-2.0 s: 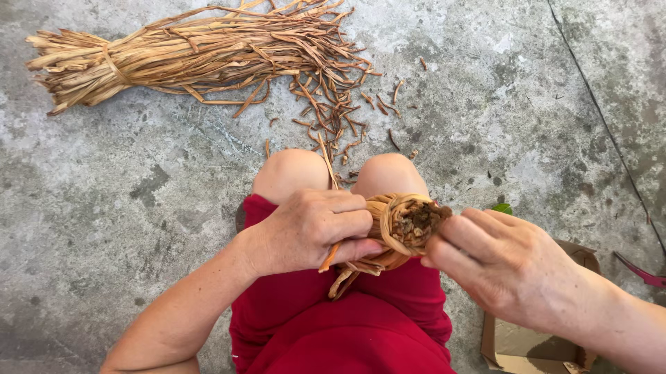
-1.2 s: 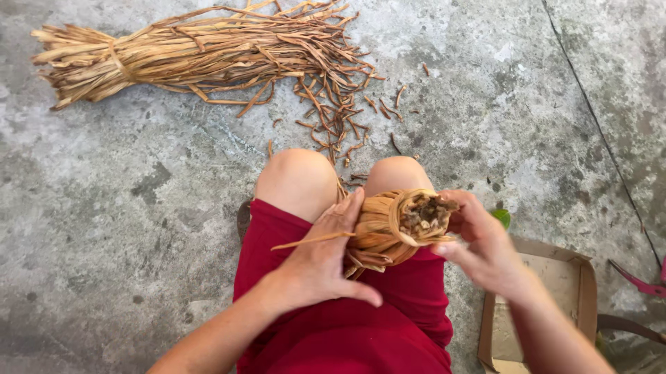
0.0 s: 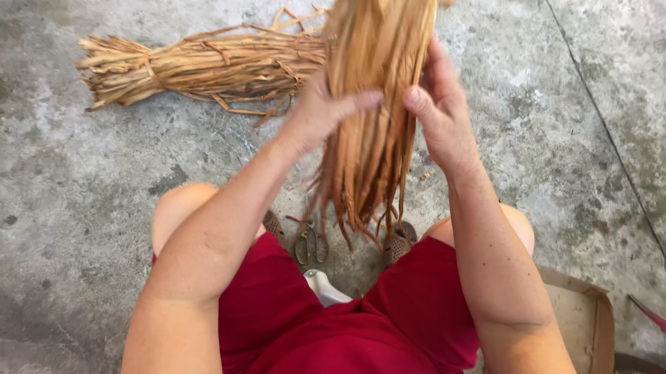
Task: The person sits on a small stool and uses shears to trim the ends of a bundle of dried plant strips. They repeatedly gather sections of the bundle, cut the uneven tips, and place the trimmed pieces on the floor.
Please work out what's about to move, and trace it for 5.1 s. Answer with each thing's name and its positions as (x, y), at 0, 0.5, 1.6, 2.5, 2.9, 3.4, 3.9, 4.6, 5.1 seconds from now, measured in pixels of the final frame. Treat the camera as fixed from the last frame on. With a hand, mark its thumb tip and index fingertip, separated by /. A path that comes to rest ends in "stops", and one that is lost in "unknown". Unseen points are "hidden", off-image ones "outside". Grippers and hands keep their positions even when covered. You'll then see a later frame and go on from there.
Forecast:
bundle of dried strips with tightly wrapped end: (375, 93) (246, 56) (137, 56) (119, 59) (119, 57) (119, 52) (141, 46) (147, 63) (156, 67)
metal shears: (310, 239) (310, 239) (310, 239) (307, 228) (309, 221) (321, 187) (364, 114) (333, 127) (333, 119)
left hand: (378, 99)/(372, 76) outside outside outside outside outside outside outside outside/(9, 47)
right hand: (405, 92)/(424, 25) (426, 119)/(422, 111) (392, 104)/(383, 100) (300, 235)/(306, 227) (301, 250)/(311, 229) (321, 185)/(320, 177) (375, 159)/(352, 131) (322, 165)/(326, 119) (320, 164)/(321, 128)

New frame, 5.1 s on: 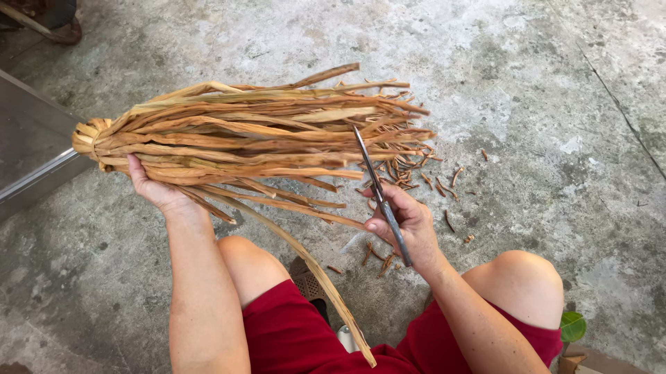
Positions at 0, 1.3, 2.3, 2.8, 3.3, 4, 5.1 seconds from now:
bundle of dried strips with tightly wrapped end: (237, 135) (246, 133) (231, 138) (227, 137) (217, 131) (111, 170) hidden
bundle of dried strips with flared end and curly tips: hidden hidden hidden hidden hidden (289, 129) (297, 117)
metal shears: (382, 199) (390, 217) (393, 210) (389, 205) (404, 194) (457, 143) (449, 168)
left hand: (127, 155)/(143, 123) (116, 157)/(132, 127) (111, 160)/(124, 126) (109, 159)/(130, 120) (118, 151)/(130, 115) (123, 194)/(82, 172) (265, 116)/(263, 134)
right hand: (365, 226)/(368, 193) (390, 243)/(371, 231) (411, 228)/(373, 232) (411, 207)/(369, 226) (414, 199)/(389, 208) (479, 150)/(457, 152) (443, 201)/(456, 181)

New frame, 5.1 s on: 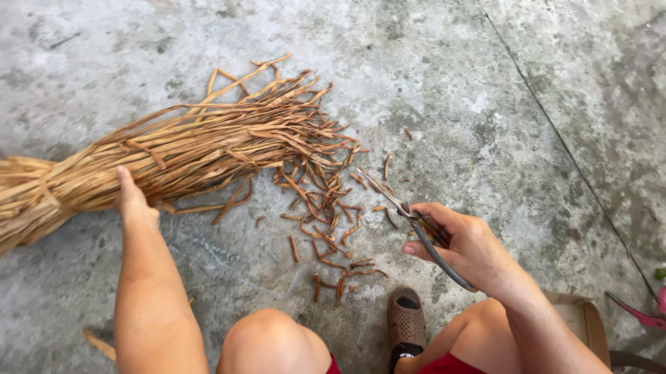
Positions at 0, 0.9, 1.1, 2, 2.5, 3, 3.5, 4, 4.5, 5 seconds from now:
bundle of dried strips with flared end and curly tips: (166, 158) (229, 128) (412, 174) (458, 270) (349, 225) (344, 222) (329, 215) (327, 216) (332, 221) (342, 209)
metal shears: (409, 216) (442, 161) (509, 141) (556, 130) (438, 214) (370, 270) (387, 261) (379, 255) (360, 252) (358, 256)
left hand: (112, 150)/(121, 169) (240, 175)/(200, 126) (332, 230)/(320, 159) (404, 261)/(435, 231) (232, 258)/(234, 228) (330, 265)/(332, 264) (305, 255)/(291, 236) (297, 245)/(292, 249) (299, 258)/(308, 250) (309, 256)/(311, 249)
right hand: (405, 248)/(410, 212) (415, 196)/(427, 149) (451, 176)/(467, 128) (496, 195)/(488, 169) (427, 242)/(443, 208) (365, 304)/(377, 258) (386, 297)/(395, 254) (381, 292)/(388, 251) (363, 284)/(369, 248) (358, 285)/(365, 251)

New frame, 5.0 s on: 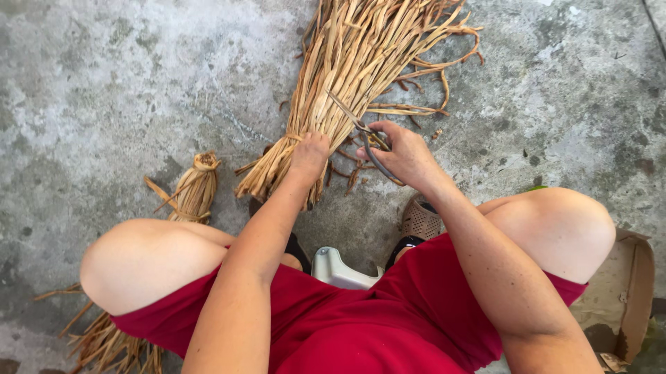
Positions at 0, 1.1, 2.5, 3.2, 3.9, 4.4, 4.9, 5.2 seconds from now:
bundle of dried strips with flared end and curly tips: (349, 73) (346, 75) (342, 81) (336, 84) (336, 81) (334, 85) (355, 79) (355, 75)
metal shears: (364, 130) (368, 119) (376, 120) (366, 120) (374, 121) (374, 120) (338, 128) (333, 127)
left hand: (325, 141)/(327, 136) (305, 124)/(304, 127) (323, 147)/(320, 141) (315, 148)/(321, 141) (312, 133)/(318, 127) (302, 144)/(311, 138) (325, 142)/(332, 136) (325, 141)/(329, 131)
right hand: (359, 154)/(373, 130) (361, 144)/(375, 117) (372, 143)/(381, 119) (364, 144)/(375, 119) (372, 146)/(383, 122) (370, 144)/(381, 120) (334, 151)/(338, 123) (325, 142)/(336, 117)

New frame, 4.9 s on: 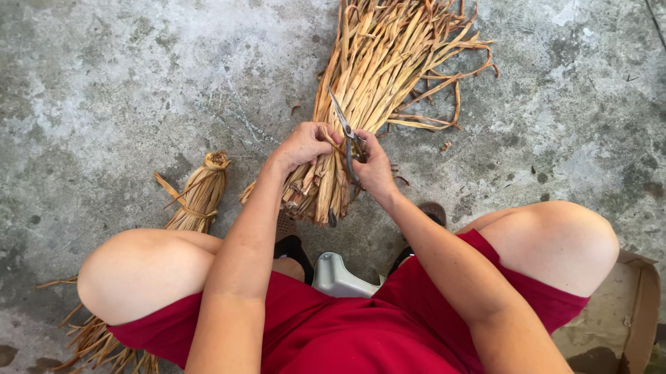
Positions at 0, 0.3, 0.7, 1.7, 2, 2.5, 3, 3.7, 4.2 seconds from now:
bundle of dried strips with flared end and curly tips: (369, 88) (370, 82) (364, 83) (361, 87) (357, 90) (355, 91) (346, 103) (357, 112) (359, 102)
metal shears: (349, 135) (343, 134) (338, 130) (348, 125) (346, 127) (346, 130) (364, 139) (383, 167) (411, 162)
left hand: (334, 148)/(342, 143) (335, 147)/(340, 137) (328, 139)/(331, 130) (334, 146)/(333, 140) (336, 145)/(329, 138) (319, 140)/(319, 139) (263, 113)/(270, 116) (331, 144)/(296, 114) (338, 200)/(350, 178)
right hand: (343, 157)/(348, 130) (335, 148)/(347, 124) (329, 145)/(334, 121) (336, 144)/(342, 121) (335, 146)/(340, 123) (337, 150)/(338, 126) (349, 153)/(357, 130) (369, 165)/(379, 157) (397, 158)/(407, 151)

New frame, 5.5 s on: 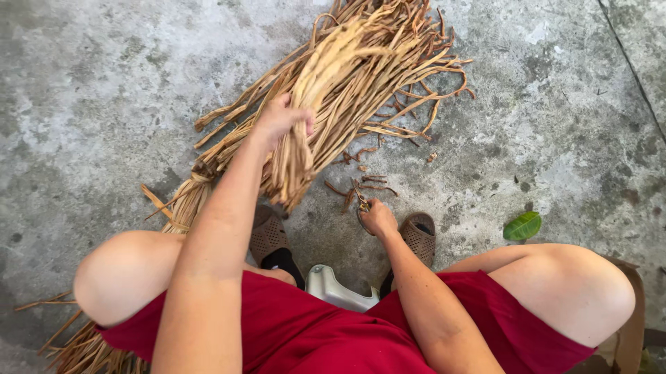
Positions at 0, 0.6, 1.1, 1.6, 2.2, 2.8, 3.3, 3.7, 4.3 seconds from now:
metal shears: (363, 203) (417, 104) (400, 108) (417, 81) (540, 53) (519, 70) (543, 63) (497, 79) (422, 122)
handful of dried strips: (307, 109) (309, 84) (318, 63) (344, 61) (435, 109) (380, 87) (400, 104) (348, 72) (330, 84)
left hand: (314, 106)/(313, 97) (296, 29)/(299, 19) (290, 11)/(303, 8) (316, 25)/(341, 30) (412, 113)/(388, 77) (398, 113)/(380, 106) (409, 137)/(408, 132) (366, 99)/(369, 94) (349, 105)/(349, 99)
right hand: (358, 209)/(366, 197) (404, 128)/(400, 107) (376, 145)/(378, 100) (359, 134)/(419, 62) (478, 106)/(497, 47) (445, 97)/(489, 65) (465, 92)/(506, 54) (463, 97)/(476, 68) (403, 143)/(409, 126)

